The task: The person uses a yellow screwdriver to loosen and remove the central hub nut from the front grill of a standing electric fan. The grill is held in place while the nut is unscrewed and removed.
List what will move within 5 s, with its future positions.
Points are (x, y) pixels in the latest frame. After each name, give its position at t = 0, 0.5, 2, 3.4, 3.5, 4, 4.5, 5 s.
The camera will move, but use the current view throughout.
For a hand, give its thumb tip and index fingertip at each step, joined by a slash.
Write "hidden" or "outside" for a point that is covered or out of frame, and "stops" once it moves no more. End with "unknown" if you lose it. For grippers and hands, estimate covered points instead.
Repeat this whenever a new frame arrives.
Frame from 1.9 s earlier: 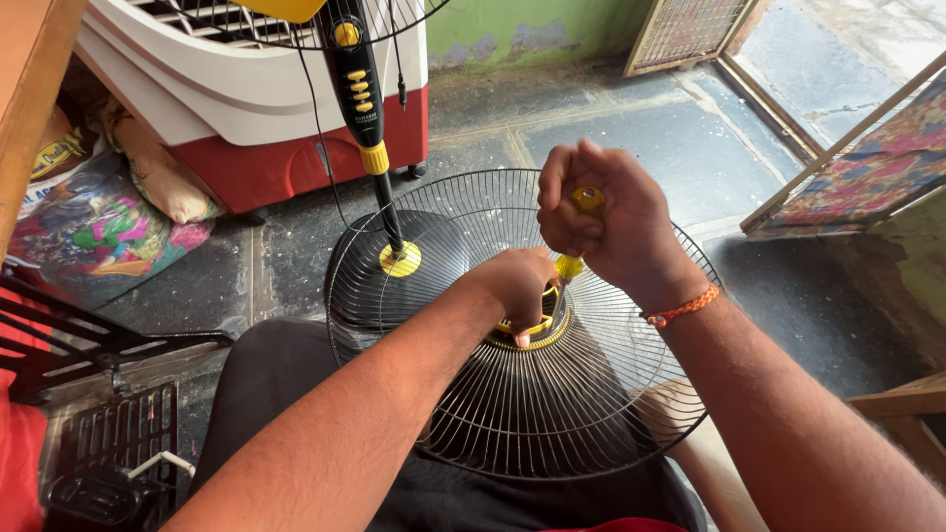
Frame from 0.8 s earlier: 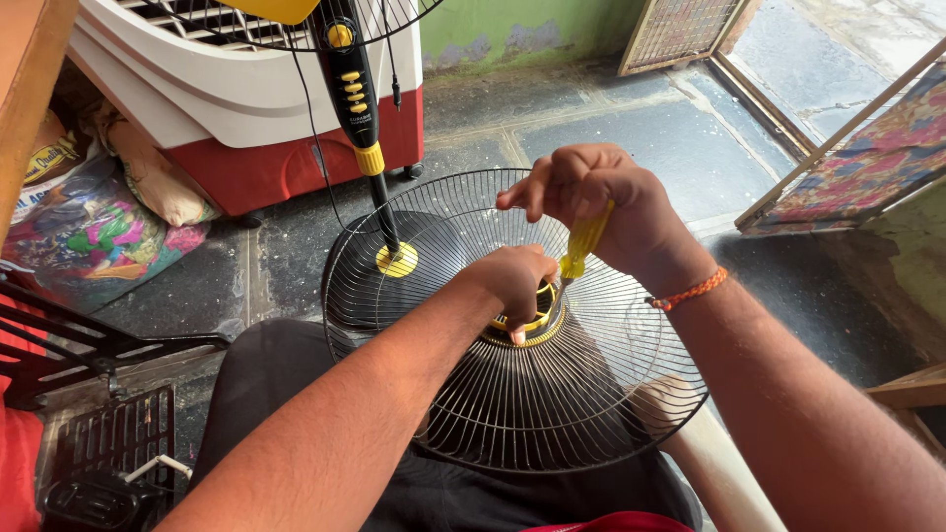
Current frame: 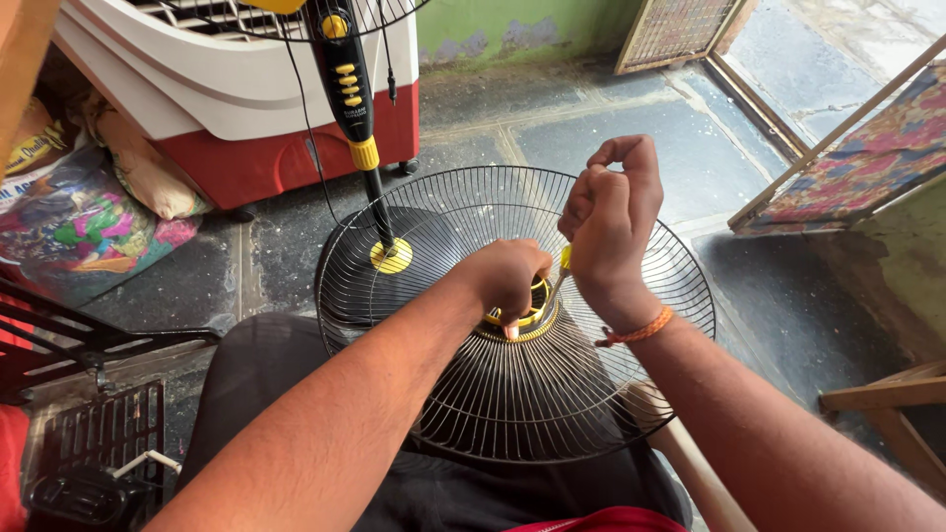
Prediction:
left hand: (505, 335)/(538, 281) (507, 338)/(536, 281) (580, 279)/(575, 248) (569, 283)/(560, 278) (566, 281)/(560, 274) (558, 279)/(539, 253) (556, 290)/(546, 252) (572, 284)/(548, 257)
right hand: (597, 176)/(598, 164) (589, 184)/(560, 199) (553, 236)/(581, 235) (564, 135)/(570, 180) (560, 139)/(567, 182) (550, 132)/(556, 173) (559, 128)/(566, 172) (549, 130)/(554, 173)

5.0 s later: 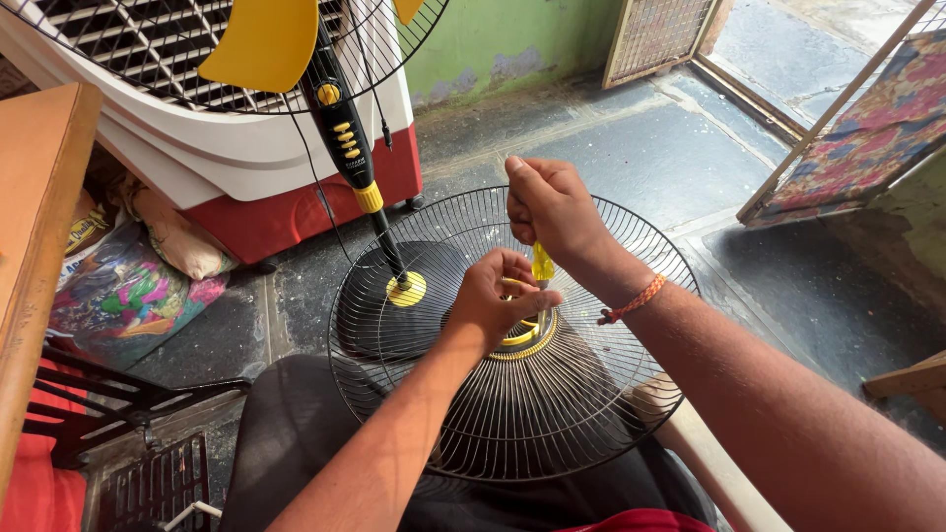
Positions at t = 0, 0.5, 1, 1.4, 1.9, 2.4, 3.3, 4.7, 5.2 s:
left hand: (558, 297)/(536, 273) (557, 303)/(534, 268) (550, 287)/(536, 276) (561, 294)/(536, 279) (549, 281)/(549, 272) (551, 286)/(553, 265) (565, 296)/(544, 264) (560, 291)/(561, 291) (552, 292)/(548, 285)
right hand: (513, 160)/(523, 197) (509, 161)/(519, 200) (509, 160)/(519, 199) (517, 159)/(531, 199) (511, 160)/(521, 198) (524, 159)/(535, 197) (544, 152)/(555, 197) (532, 155)/(541, 198) (534, 153)/(545, 199)

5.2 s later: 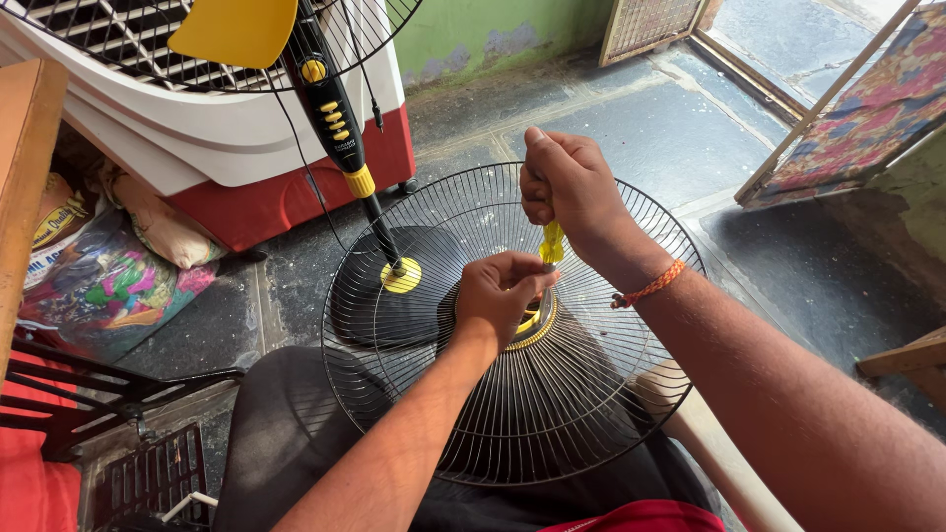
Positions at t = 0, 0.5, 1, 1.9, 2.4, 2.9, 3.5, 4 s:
yellow-handled screwdriver: (551, 245) (551, 245) (551, 235) (554, 248) (542, 241) (545, 228) (548, 241) (536, 225)
left hand: (552, 276)/(548, 269) (550, 277)/(547, 265) (568, 258)/(551, 240) (559, 258)/(559, 246) (559, 256)/(534, 248) (534, 257)/(542, 236) (565, 273)/(550, 245) (549, 253)/(545, 235)
right hand: (534, 129)/(545, 179) (531, 129)/(543, 175) (527, 133)/(538, 181) (521, 146)/(573, 190) (533, 139)/(538, 189) (497, 133)/(538, 181) (524, 131)/(550, 182) (502, 128)/(525, 177)

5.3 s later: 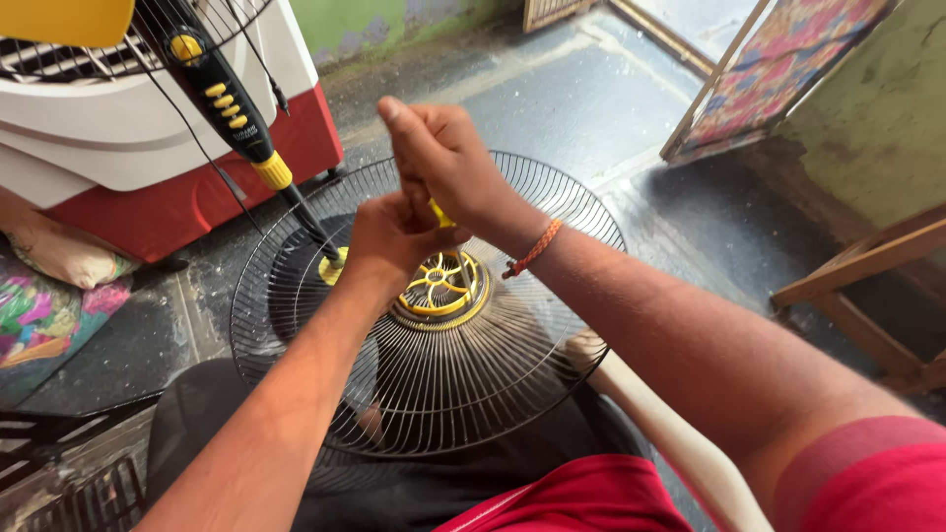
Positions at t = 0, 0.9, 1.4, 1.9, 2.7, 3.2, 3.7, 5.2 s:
yellow-handled screwdriver: (440, 216) (453, 244) (461, 211) (516, 179) (494, 217) (477, 223) (462, 223) (458, 221)
left hand: (465, 236)/(444, 233) (442, 232)/(449, 216) (459, 317)/(420, 248) (427, 318)/(435, 247) (461, 311)/(440, 243) (458, 324)/(449, 250) (459, 329)/(446, 253) (478, 254)/(471, 234)
right hand: (390, 107)/(412, 166) (407, 100)/(413, 154) (438, 89)/(455, 150) (551, 14)/(562, 97) (470, 101)/(495, 161) (452, 97)/(485, 160) (441, 94)/(468, 157) (395, 108)/(446, 162)

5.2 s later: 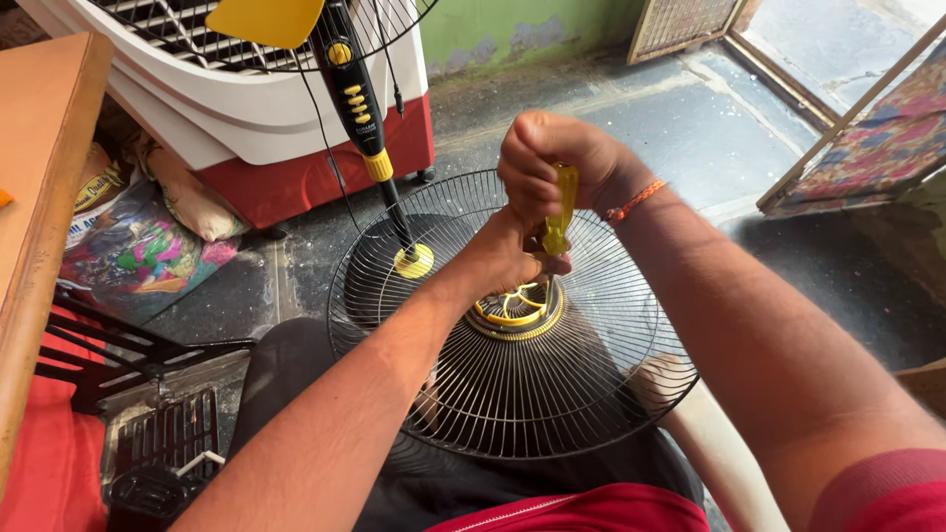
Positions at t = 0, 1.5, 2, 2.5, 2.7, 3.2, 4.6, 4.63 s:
yellow-handled screwdriver: (557, 231) (564, 230) (558, 224) (564, 235) (557, 242) (548, 262) (559, 219) (557, 218)
left hand: (566, 265)/(561, 245) (571, 253)/(563, 221) (583, 246)/(550, 232) (563, 265)/(577, 242) (558, 269)/(574, 247) (558, 243)/(539, 230) (584, 239)/(547, 235) (580, 239)/(547, 236)
right hand: (531, 120)/(562, 175) (558, 91)/(557, 153) (550, 111)/(546, 157) (505, 159)/(555, 207) (496, 147)/(554, 189) (538, 100)/(544, 153) (547, 112)/(558, 168) (542, 114)/(557, 170)

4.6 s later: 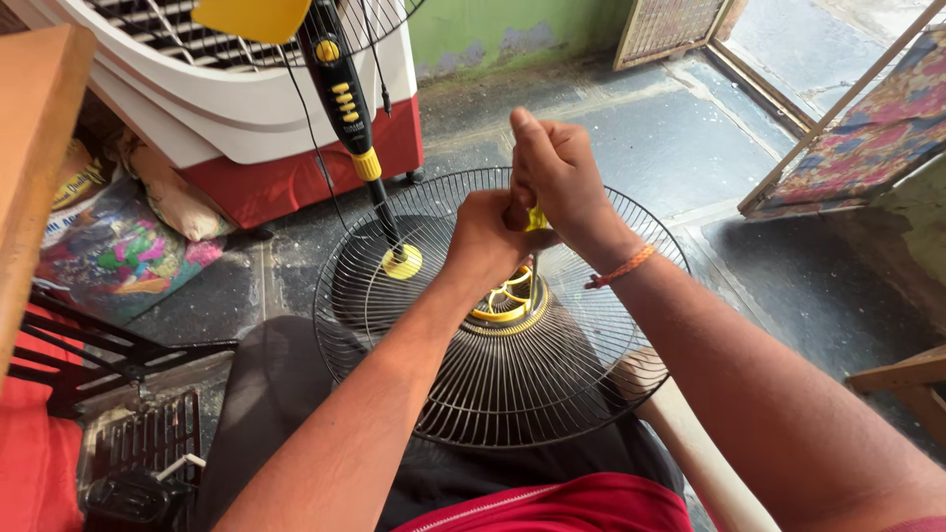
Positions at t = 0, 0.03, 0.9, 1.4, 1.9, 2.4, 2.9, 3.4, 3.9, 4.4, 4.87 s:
yellow-handled screwdriver: (537, 220) (535, 219) (529, 217) (525, 216) (512, 244) (526, 273) (526, 223) (524, 233) (514, 233) (524, 220) (535, 228)
left hand: (561, 239)/(527, 236) (558, 239)/(526, 237) (523, 250)/(517, 226) (543, 239)/(524, 232) (510, 266)/(521, 231) (530, 243)/(519, 227) (540, 257)/(530, 240) (524, 259)/(525, 246) (546, 251)/(509, 243) (536, 249)/(526, 239) (541, 263)/(545, 238)
right hand: (521, 117)/(533, 171) (516, 119)/(533, 172) (480, 115)/(489, 167) (503, 117)/(518, 170) (454, 155)/(504, 195) (480, 114)/(489, 161) (490, 137)/(517, 188) (474, 133)/(520, 175) (495, 122)/(500, 174) (482, 126)/(530, 172) (522, 111)/(539, 165)

